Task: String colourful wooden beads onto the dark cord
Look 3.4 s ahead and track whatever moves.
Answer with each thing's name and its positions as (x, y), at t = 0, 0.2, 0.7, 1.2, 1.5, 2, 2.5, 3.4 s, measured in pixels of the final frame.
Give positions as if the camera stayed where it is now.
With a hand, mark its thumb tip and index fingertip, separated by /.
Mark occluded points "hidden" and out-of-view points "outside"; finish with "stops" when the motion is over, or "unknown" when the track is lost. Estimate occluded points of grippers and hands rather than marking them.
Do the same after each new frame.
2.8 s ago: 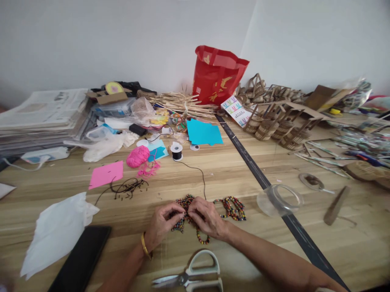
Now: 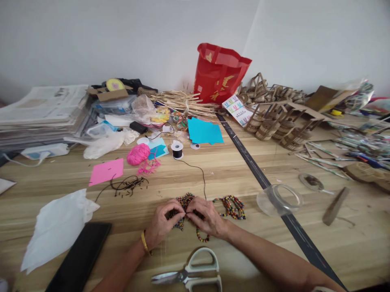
left hand: (184, 212)/(184, 217) (184, 212)/(183, 218) (183, 211)/(183, 217) (182, 218)/(185, 221) (183, 221)/(184, 224) (183, 216)/(185, 220) (180, 210)/(182, 211) (183, 212)/(184, 213)

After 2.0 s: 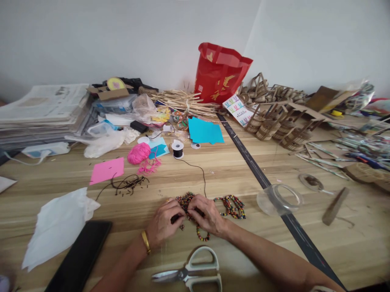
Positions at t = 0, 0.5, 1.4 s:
left hand: (183, 215)/(185, 219) (181, 209)/(183, 210) (183, 211)/(184, 212)

